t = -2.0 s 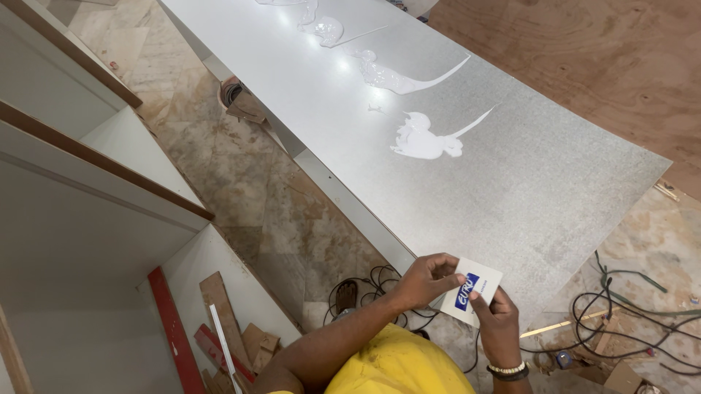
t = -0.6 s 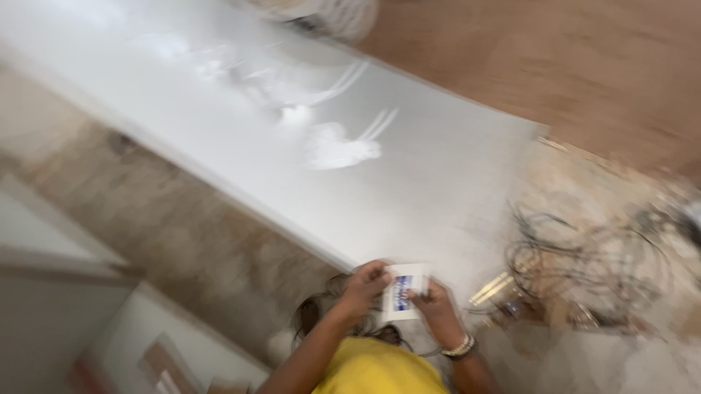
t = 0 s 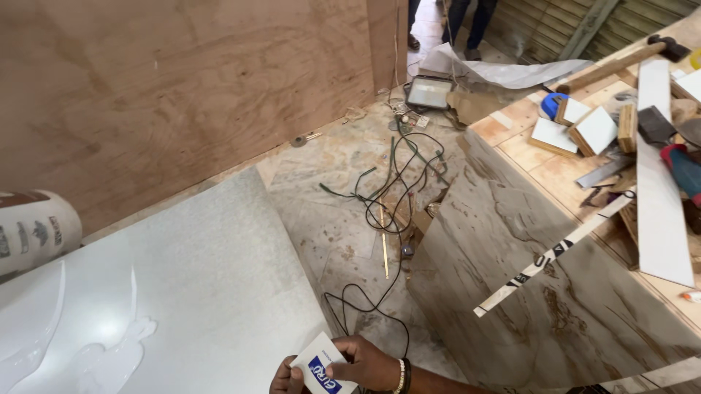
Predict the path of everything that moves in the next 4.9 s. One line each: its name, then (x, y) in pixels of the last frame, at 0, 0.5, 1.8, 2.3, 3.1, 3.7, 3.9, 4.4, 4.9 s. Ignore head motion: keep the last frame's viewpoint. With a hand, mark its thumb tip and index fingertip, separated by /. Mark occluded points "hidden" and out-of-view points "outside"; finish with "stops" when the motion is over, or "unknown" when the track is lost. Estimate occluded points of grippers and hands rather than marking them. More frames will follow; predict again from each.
white plastic spreader card with blue EURO logo: (324, 370) (346, 348) (359, 325) (374, 305) (357, 336) (359, 341) (359, 344) (362, 337) (368, 325)
left hand: (297, 365)/(304, 360) (315, 334)/(323, 335) (339, 325)/(344, 321) (363, 345)/(364, 346) (332, 322)/(335, 321) (330, 322)/(341, 322) (330, 324)/(340, 325) (336, 321)/(343, 323) (340, 315)/(348, 315)
right hand: (326, 369)/(318, 362) (349, 343)/(339, 337) (362, 321)/(356, 317) (375, 302)/(370, 295) (357, 333)/(351, 327) (359, 337)/(353, 332) (359, 338)/(352, 334) (362, 332)/(354, 324) (371, 320)/(364, 314)

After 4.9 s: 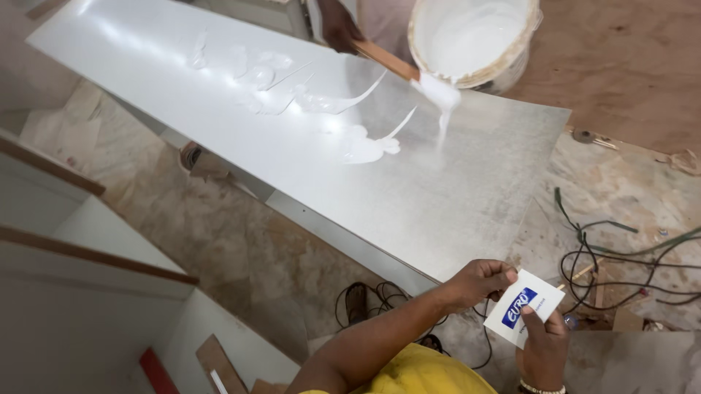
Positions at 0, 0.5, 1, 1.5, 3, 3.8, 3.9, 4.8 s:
white plastic spreader card with blue EURO logo: (522, 309) (523, 310) (519, 313) (520, 312) (519, 294) (491, 220) (475, 201) (379, 162)
left hand: (516, 275)/(517, 284) (513, 282)/(515, 280) (513, 285)/(516, 288) (509, 282)/(509, 288) (499, 300)/(488, 309) (344, 232)/(347, 232) (327, 229)/(327, 219) (302, 198)/(306, 211)
right hand: (526, 309)/(526, 300) (526, 310)/(527, 299) (522, 313)/(521, 303) (524, 313)/(524, 304) (516, 298)/(517, 292) (484, 227)/(488, 221) (468, 212)/(475, 199) (373, 170)/(379, 158)

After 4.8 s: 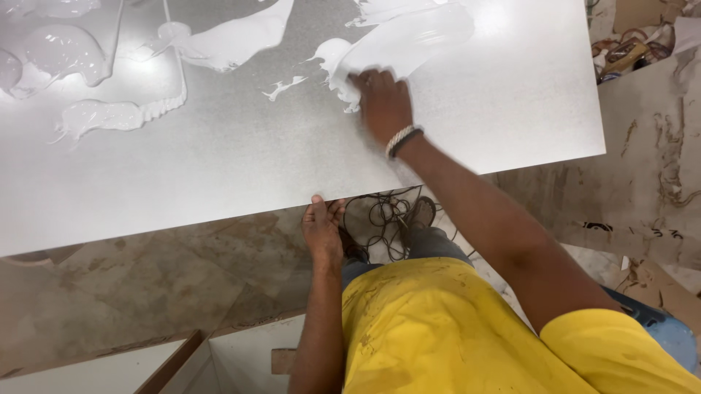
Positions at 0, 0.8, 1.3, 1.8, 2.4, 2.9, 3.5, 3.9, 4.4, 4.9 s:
white plastic spreader card with blue EURO logo: (364, 83) (270, 119) (345, 168) (349, 51) (312, 29) (272, 36) (236, 73) (240, 25) (219, 61) (340, 31)
left hand: (316, 196)/(330, 205) (291, 214)/(321, 200) (280, 211)/(309, 198) (299, 211)/(335, 196) (277, 226)/(295, 193) (218, 232)/(260, 199) (186, 242)/(235, 206) (185, 244)/(235, 210) (185, 254)/(234, 213) (151, 252)/(200, 217)
right hand: (366, 98)/(358, 77) (277, 135)/(261, 115) (355, 176)/(343, 157) (351, 71)/(340, 46) (312, 45)/(301, 29) (278, 51)/(256, 38) (241, 88)/(221, 76) (239, 44)/(224, 27) (229, 81)/(206, 69) (342, 47)/(335, 27)

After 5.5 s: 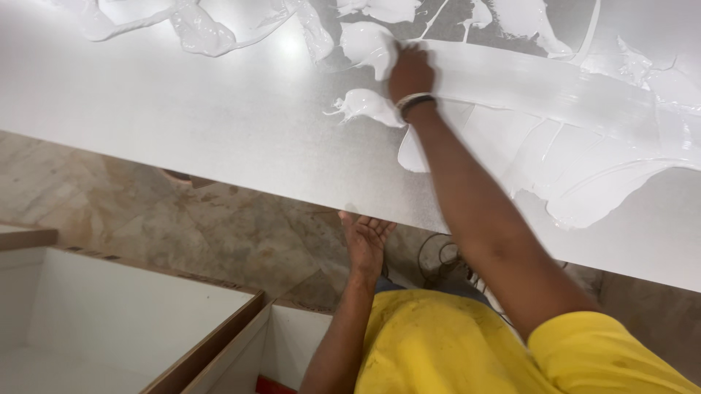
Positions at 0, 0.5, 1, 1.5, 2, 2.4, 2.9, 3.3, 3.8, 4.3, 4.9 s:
white plastic spreader card with blue EURO logo: (403, 50) (500, 104) (535, 162) (467, 31) (356, 95) (489, 101) (519, 55) (248, 70) (453, 25) (241, 71) (373, 19)
left hand: (339, 213)/(377, 203) (333, 207)/(371, 214) (311, 206)/(347, 192) (262, 191)/(299, 187) (252, 190)/(295, 184) (251, 197)/(294, 190) (209, 178)/(254, 175) (201, 170)/(247, 177) (198, 171)/(243, 178) (177, 177)/(235, 171) (179, 182)/(237, 170)
right hand: (392, 66)/(400, 34) (522, 105)/(495, 106) (545, 177)/(535, 164) (452, 36)/(455, 24) (360, 114)/(348, 93) (487, 115)/(489, 106) (499, 59)/(508, 57) (247, 90)/(249, 79) (436, 26)/(446, 26) (243, 89)/(224, 65) (361, 33)/(368, 15)

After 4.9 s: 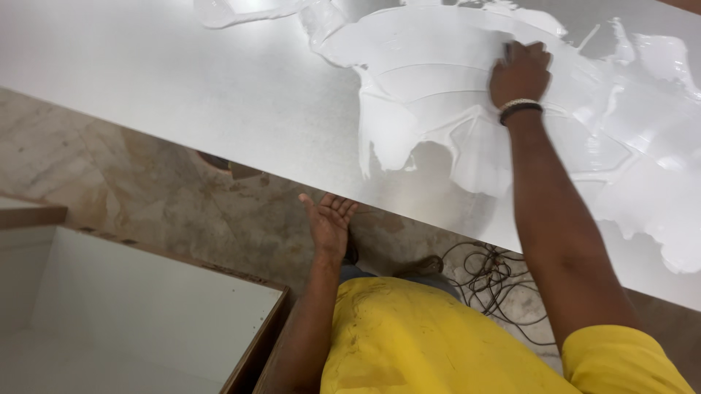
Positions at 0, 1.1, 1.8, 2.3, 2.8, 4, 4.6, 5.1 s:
white plastic spreader card with blue EURO logo: (517, 50) (524, 38) (399, 109) (372, 149) (473, 196) (500, 179) outside outside
left hand: (296, 197)/(340, 185) (387, 241)/(423, 212) (449, 229)/(439, 209) (457, 233)/(438, 213) (462, 241)/(444, 213) (481, 253)/(463, 228) (487, 242)/(488, 227) (513, 247)/(522, 248)
right hand: (500, 62)/(510, 45) (509, 53)/(511, 36) (409, 122)/(395, 110) (374, 161)/(366, 146) (491, 204)/(468, 190) (506, 192)/(488, 179) (699, 240)/outside outside

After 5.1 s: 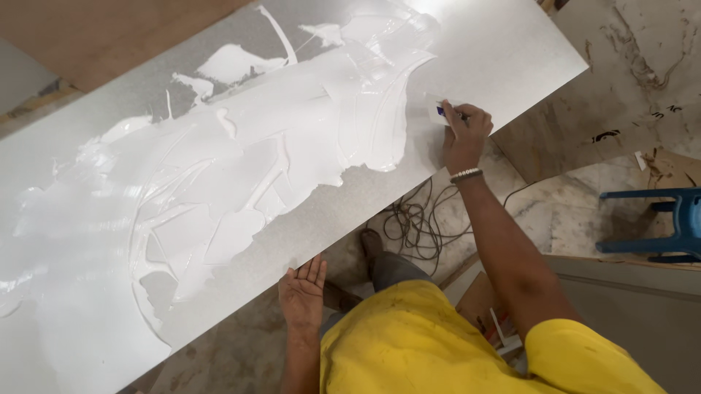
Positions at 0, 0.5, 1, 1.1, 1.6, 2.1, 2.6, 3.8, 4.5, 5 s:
white plastic spreader card with blue EURO logo: (445, 111) (435, 121) (478, 62) (475, 62) (437, 119) (416, 134) (421, 139) (424, 124) (405, 98) (387, 97)
left hand: (288, 268)/(298, 259) (282, 277)/(295, 256) (311, 260)/(320, 245) (337, 248)/(350, 239) (429, 156)/(432, 153) (414, 158)/(419, 163) (412, 164)/(417, 168) (418, 152)/(423, 153) (357, 199)/(365, 194) (298, 259)/(300, 258)
right hand: (452, 128)/(444, 103) (450, 127)/(435, 119) (477, 67)/(484, 66) (476, 62)/(478, 63) (439, 119)/(438, 116) (485, 91)/(501, 71) (495, 93)/(521, 63) (434, 127)/(426, 126) (410, 101)/(395, 90) (393, 97)/(373, 86)

